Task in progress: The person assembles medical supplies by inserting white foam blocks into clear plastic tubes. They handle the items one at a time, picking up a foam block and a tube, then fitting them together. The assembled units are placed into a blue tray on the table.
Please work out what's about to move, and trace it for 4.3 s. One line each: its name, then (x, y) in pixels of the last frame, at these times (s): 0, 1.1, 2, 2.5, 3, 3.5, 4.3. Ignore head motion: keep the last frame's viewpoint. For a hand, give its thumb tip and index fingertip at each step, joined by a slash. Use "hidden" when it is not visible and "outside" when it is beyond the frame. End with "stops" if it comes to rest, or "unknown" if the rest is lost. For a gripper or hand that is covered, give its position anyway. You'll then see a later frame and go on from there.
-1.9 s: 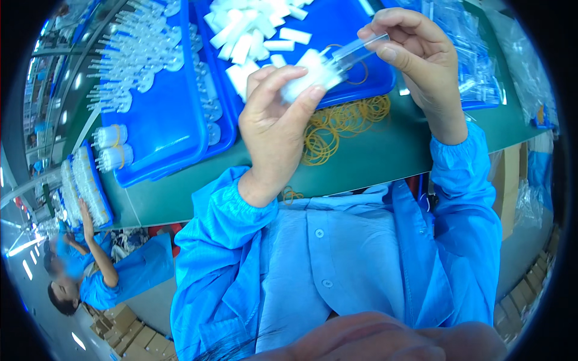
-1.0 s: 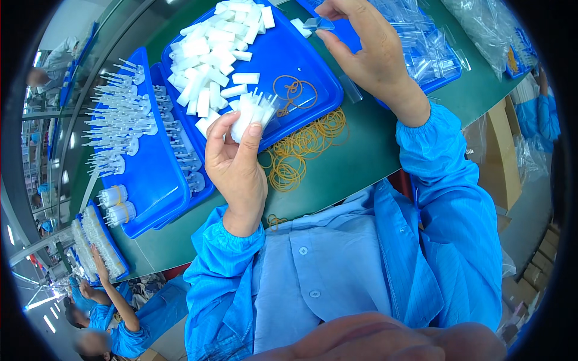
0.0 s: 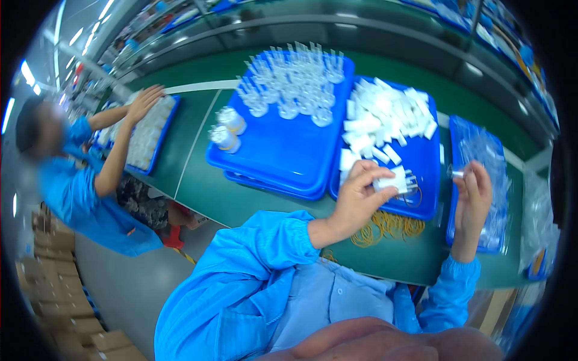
white pronged holder with foam blocks: (392, 181) (387, 169) (388, 171) (386, 172) (390, 177) stops
clear plastic tube: (458, 172) (422, 175) (420, 174) (418, 178) (417, 188) stops
right hand: (468, 175)/(468, 163) (427, 181)/(430, 178) (427, 181)/(429, 176) (426, 184)/(427, 178) (424, 192)/(422, 185) stops

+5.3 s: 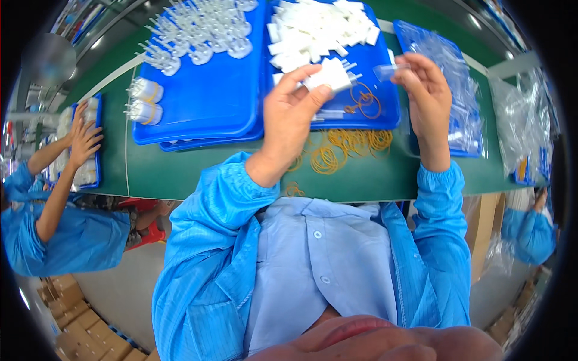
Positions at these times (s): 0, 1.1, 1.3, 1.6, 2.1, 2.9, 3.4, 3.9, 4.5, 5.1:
white pronged holder with foam blocks: (329, 78) (339, 92) (333, 91) (336, 87) (343, 93) (344, 96) (340, 93) (340, 95) (340, 94) (334, 98)
clear plastic tube: (389, 71) (377, 85) (373, 84) (386, 77) (379, 87) (376, 91) (372, 93) (372, 96) (369, 94) (364, 98)
left hand: (328, 90)/(321, 68) (330, 106)/(330, 81) (329, 104)/(325, 78) (336, 102)/(333, 78) (343, 111)/(341, 79) (344, 114)/(344, 86) (341, 109)/(340, 85) (345, 112)/(342, 89) (340, 107)/(336, 91) (343, 109)/(343, 97)
right hand: (405, 75)/(405, 56) (387, 88)/(383, 76) (390, 87)/(386, 73) (407, 82)/(404, 67) (405, 87)/(401, 71) (400, 95)/(395, 78) (397, 94)/(393, 80) (395, 98)/(392, 82) (391, 100)/(390, 84) (386, 101)/(383, 88)

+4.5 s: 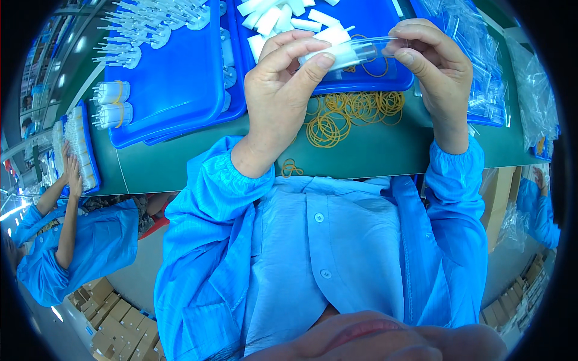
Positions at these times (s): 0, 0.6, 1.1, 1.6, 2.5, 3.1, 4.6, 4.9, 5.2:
white pronged holder with foam blocks: (331, 51) (324, 56) (330, 59) (342, 61) (338, 62) (347, 53) (310, 39) (311, 41) (319, 37)
clear plastic tube: (371, 48) (365, 53) (368, 50) (370, 42) (348, 33) (357, 32) (325, 39) hidden hidden
left hand: (334, 67)/(326, 46) (338, 70)/(336, 54) (339, 71)/(333, 55) (346, 75)/(326, 63) (318, 72)/(327, 57) (330, 70)/(331, 57) (313, 53)/(292, 36) (319, 60)/(304, 38) (325, 59)/(306, 29)
right hand: (401, 55)/(398, 34) (394, 56)/(389, 39) (396, 47)/(386, 28) (390, 38)/(394, 25) (340, 87)/(364, 7) (348, 83)/(371, 5) (444, 17)/(449, 10) (435, 27)/(440, 20) (452, 20)/(450, 9)

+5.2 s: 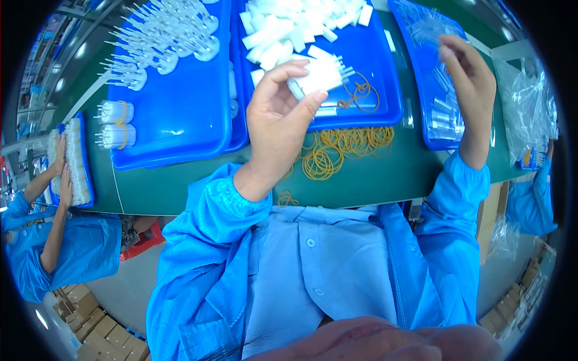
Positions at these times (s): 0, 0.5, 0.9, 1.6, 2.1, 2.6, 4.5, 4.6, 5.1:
white pronged holder with foam blocks: (319, 78) (326, 87) (324, 88) (321, 85) (326, 88) (334, 91) (332, 88) stops
clear plastic tube: (433, 49) (376, 71) (374, 74) (394, 68) (374, 79) (373, 84) (374, 76) (378, 75) (370, 82)
left hand: (323, 98)/(308, 70) (329, 107)/(318, 70) (328, 107)/(317, 69) (325, 105)/(314, 70) (330, 108)/(322, 71) (331, 112)/(332, 81) (321, 104)/(324, 80) (323, 104)/(326, 80) (318, 100)/(321, 76)
right hand: (443, 55)/(442, 43) (395, 77)/(387, 55) (398, 76)/(383, 60) (421, 60)/(397, 49) (403, 79)/(388, 65) (399, 83)/(386, 69) (402, 74)/(387, 62) (405, 72)/(390, 60) (394, 78)/(384, 70)

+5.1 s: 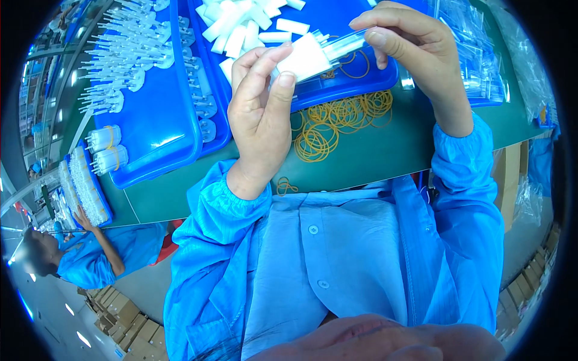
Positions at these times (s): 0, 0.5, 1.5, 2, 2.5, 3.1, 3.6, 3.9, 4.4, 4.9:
white pronged holder with foam blocks: (303, 59) (302, 65) (293, 70) (290, 67) (295, 66) (297, 67) (293, 67) (295, 67) (305, 67) (308, 64)
clear plastic tube: (346, 44) (349, 43) (339, 57) (335, 51) (338, 50) (338, 48) (332, 53) (333, 48) (337, 45) (330, 30)
left hand: (290, 77)/(288, 51) (311, 83)/(299, 57) (300, 76)/(287, 60) (300, 74)/(287, 58) (298, 72)/(286, 60) (296, 72)/(287, 62) (301, 74)/(295, 61) (304, 77)/(297, 62) (313, 84)/(291, 78) (312, 83)/(292, 80)
right hand: (372, 33)/(359, 27) (377, 29)/(361, 24) (363, 44)/(343, 36) (358, 44)/(343, 32) (362, 42)/(348, 31) (363, 38)/(344, 30) (359, 39)/(337, 31) (358, 35)/(336, 29) (359, 31)/(335, 19) (345, 31)/(344, 4)

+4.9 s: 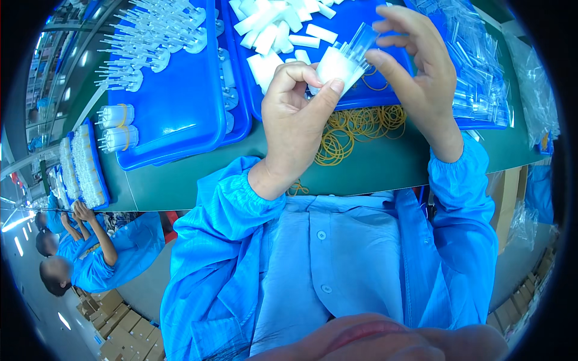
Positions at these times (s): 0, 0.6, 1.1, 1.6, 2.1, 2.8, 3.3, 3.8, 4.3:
white pronged holder with foam blocks: (337, 70) (338, 73) (341, 75) (340, 70) (338, 70) (294, 57) (316, 63) (326, 70) (320, 67)
clear plastic tube: (361, 42) (370, 55) (354, 56) (349, 66) (350, 67) hidden hidden hidden hidden
clear plastic tube: hidden hidden hidden hidden hidden hidden (399, 39) (390, 53) (388, 48)
left hand: (338, 88)/(320, 83) (338, 88)/(314, 78) (315, 76)/(321, 76) (324, 84)/(320, 71) (328, 83)/(317, 73) (295, 68)/(278, 42) (320, 81)/(307, 53) (330, 93)/(317, 59) (322, 85)/(302, 51)
right hand: (375, 45)/(378, 20) (385, 51)/(387, 31) (336, 89)/(362, 22) (338, 93)/(351, 36) (340, 90)/(359, 38) (451, 52)/(454, 41) (420, 45)/(406, 24) (412, 57)/(395, 35) (412, 52)/(396, 34)

